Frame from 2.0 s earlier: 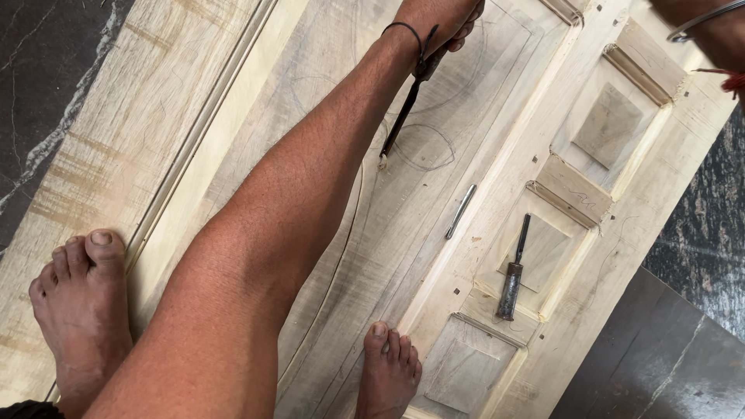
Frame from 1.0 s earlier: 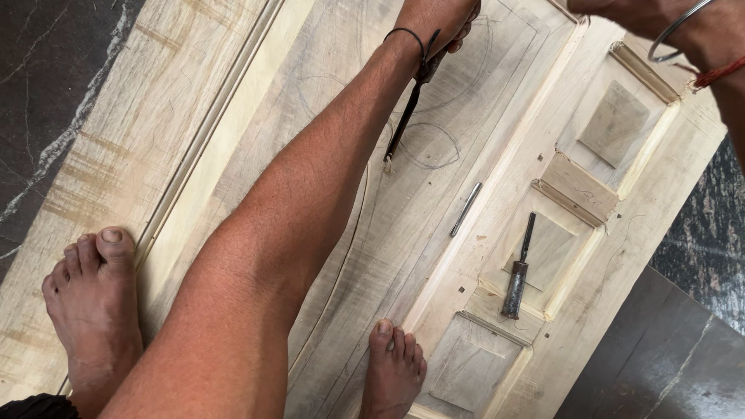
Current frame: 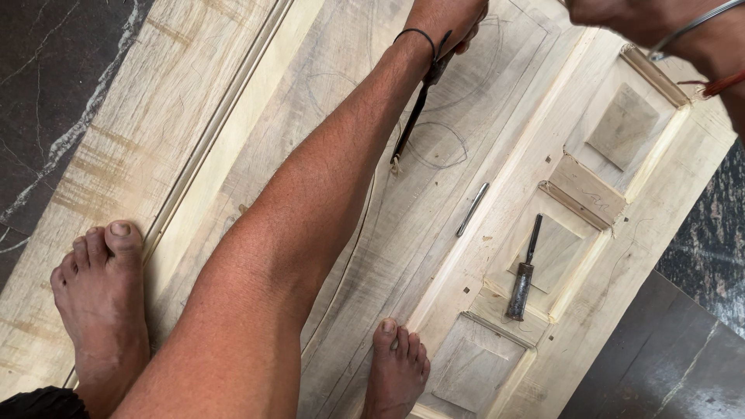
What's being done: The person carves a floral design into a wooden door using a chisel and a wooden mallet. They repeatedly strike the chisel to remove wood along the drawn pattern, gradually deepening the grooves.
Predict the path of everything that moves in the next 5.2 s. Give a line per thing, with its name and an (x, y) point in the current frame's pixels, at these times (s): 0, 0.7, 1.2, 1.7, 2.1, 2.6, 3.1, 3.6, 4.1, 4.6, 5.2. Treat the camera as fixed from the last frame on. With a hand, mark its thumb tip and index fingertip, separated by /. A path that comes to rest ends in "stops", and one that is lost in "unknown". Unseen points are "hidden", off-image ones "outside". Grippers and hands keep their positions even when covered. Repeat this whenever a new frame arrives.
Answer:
wooden-handled chisel: (428, 83) (428, 84) (429, 86) (433, 85) (429, 87) (429, 89) (431, 90) (437, 86) (439, 88) (446, 87) (445, 86)
wooden block mallet: (638, 22) outside (601, 22) (623, 47) (643, 35) (648, 33) (654, 30) (661, 27) outside outside outside
left hand: outside/(474, 28) outside/(480, 24) outside/(486, 28) outside/(490, 24) outside/(486, 22) outside/(486, 21) outside/(487, 23) outside/(497, 18) outside/(499, 22) outside/(509, 21) outside/(509, 12)
right hand: (383, 327)/(394, 327) (379, 331)/(390, 323) (386, 324)/(394, 325) (403, 301)/(413, 295) (440, 243)/(452, 232) unknown

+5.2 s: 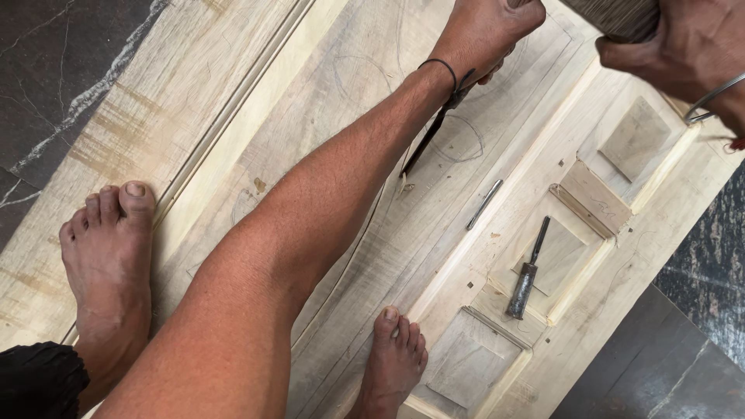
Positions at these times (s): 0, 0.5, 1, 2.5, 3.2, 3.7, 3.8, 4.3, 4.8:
wooden-handled chisel: (451, 104) (453, 106) (447, 103) (435, 100) (442, 102) (451, 108) (454, 107) (459, 109) (459, 110)
wooden block mallet: (619, 17) (608, 41) (596, 66) (516, 155) (528, 148) (679, 77) (655, 84) (631, 31) (680, 81)
left hand: (532, 14)/(517, 41) (537, 16)/(517, 53) (525, 19)/(514, 35) (506, 19)/(490, 37) (528, 16)/(501, 52) (531, 15)/(513, 48) (536, 18)/(514, 54) (546, 21)/(525, 56) (550, 21)/(529, 53)
right hand: (586, 76)/(607, 44) (596, 80)/(619, 49) (563, 96)/(605, 30) (494, 185)/(522, 146) (508, 174)/(532, 129) (613, 55)/outside (604, 63)/(638, 12) (602, 63)/(629, 22) (608, 60)/(630, 28)

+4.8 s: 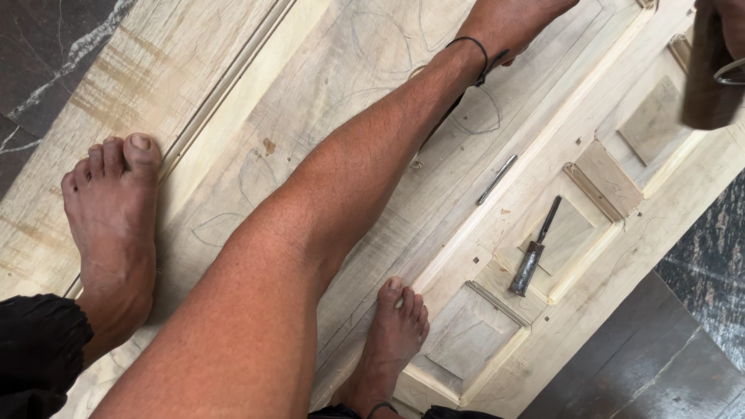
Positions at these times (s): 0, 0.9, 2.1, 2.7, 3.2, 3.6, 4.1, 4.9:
wooden-handled chisel: (474, 85) (462, 87) (462, 92) (467, 93) (466, 97) (466, 98) (461, 100) (460, 111)
wooden block mallet: (710, 64) (649, 13) (731, 94) (652, 2) (713, 69) (688, 66) (623, 12) (659, 15)
left hand: outside/(553, 26) outside/(539, 21) (548, 1)/(535, 27) (551, 9)/outside (551, 12)/outside (548, 16)/(531, 19) (546, 19)/(531, 24) (557, 27)/(538, 34)
right hand: (636, 37)/(663, 3) (647, 29)/(657, 23) (673, 18)/(683, 29) (635, 38)/(661, 10) (662, 15)/outside (637, 22)/(653, 17) (633, 52)/outside (634, 56)/(664, 4)

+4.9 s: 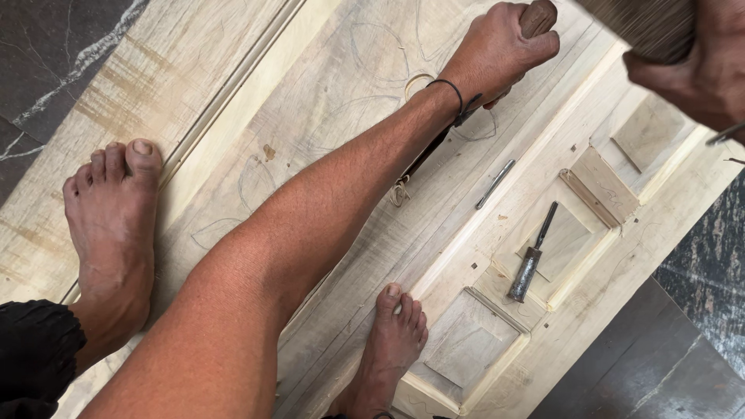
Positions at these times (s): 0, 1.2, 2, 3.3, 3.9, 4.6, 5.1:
wooden-handled chisel: (459, 120) (420, 118) (432, 127) (443, 128) (440, 126) (431, 127) (458, 104)
wooden block mallet: (652, 28) (528, 168) (503, 157) (505, 161) (503, 159) (512, 164) (512, 163)
left hand: (552, 39)/(534, 46) (482, 32)/(442, 62) (502, 57)/(471, 76) (519, 66)/(482, 85) (514, 59)/(479, 78) (515, 40)/(463, 77) outside/(495, 35)
right hand: (628, 67)/(656, 17) (504, 185)/(539, 142) (483, 185)/(516, 153) (482, 180)/(516, 149) (481, 179)/(512, 147) (485, 181)/(520, 149) (487, 183)/(520, 150)

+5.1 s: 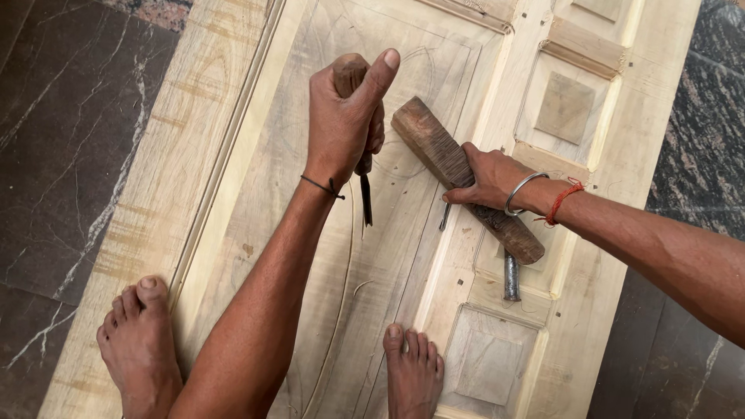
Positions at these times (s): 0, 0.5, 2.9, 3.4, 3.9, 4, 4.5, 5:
wooden-handled chisel: (362, 161) (362, 163) (389, 179) (388, 181) (407, 178) (385, 178) stops
wooden block mallet: (462, 177) (465, 174) (586, 119) (574, 141) (560, 127) (560, 133) (560, 124) (560, 113)
left hand: (390, 60)/(367, 103) (390, 70)/(369, 105) (440, 86)/(433, 104) (433, 93)/(423, 113) (450, 101)/(441, 108) (433, 95)/(432, 113) (440, 92)/(430, 108) (440, 91)/(430, 109)
right hand: (446, 202)/(467, 163) (450, 201)/(474, 158) (492, 95)/(517, 78) (488, 100)/(512, 84) (492, 103)/(514, 90) (490, 99)/(513, 86) (497, 94)/(522, 82) (496, 89)/(520, 80)

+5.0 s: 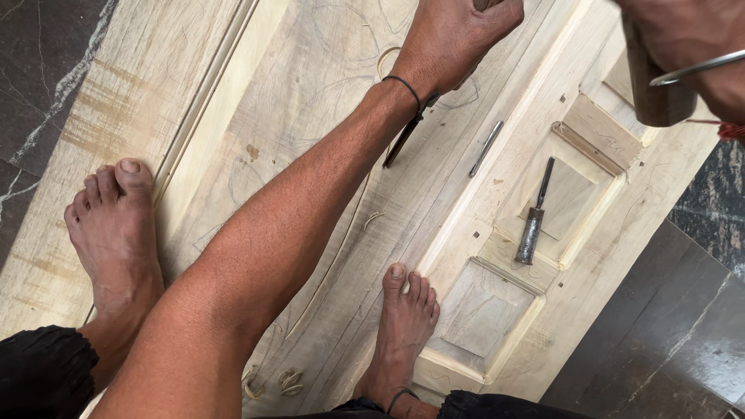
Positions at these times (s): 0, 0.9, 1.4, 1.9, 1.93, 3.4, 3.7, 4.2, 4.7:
wooden block mallet: (652, 68) (638, 61) (630, 57) (582, 3) (588, 3) outside (565, 3) (591, 30) (617, 56)
left hand: (520, 6)/(497, 29) (502, 5)/(484, 40) outside/(488, 32) (494, 0)/(486, 20) (495, 0)/(488, 14) (497, 11)/(480, 1) (501, 10)/outside (492, 15)/(474, 17) (487, 15)/(471, 10)
right hand: (589, 19)/(618, 14) (586, 25)/(615, 20) (592, 8)/(612, 15) (573, 16)/(601, 9) (575, 15)/(603, 10) (586, 20)/outside (569, 26)/outside (576, 10)/(603, 2) (574, 9)/outside

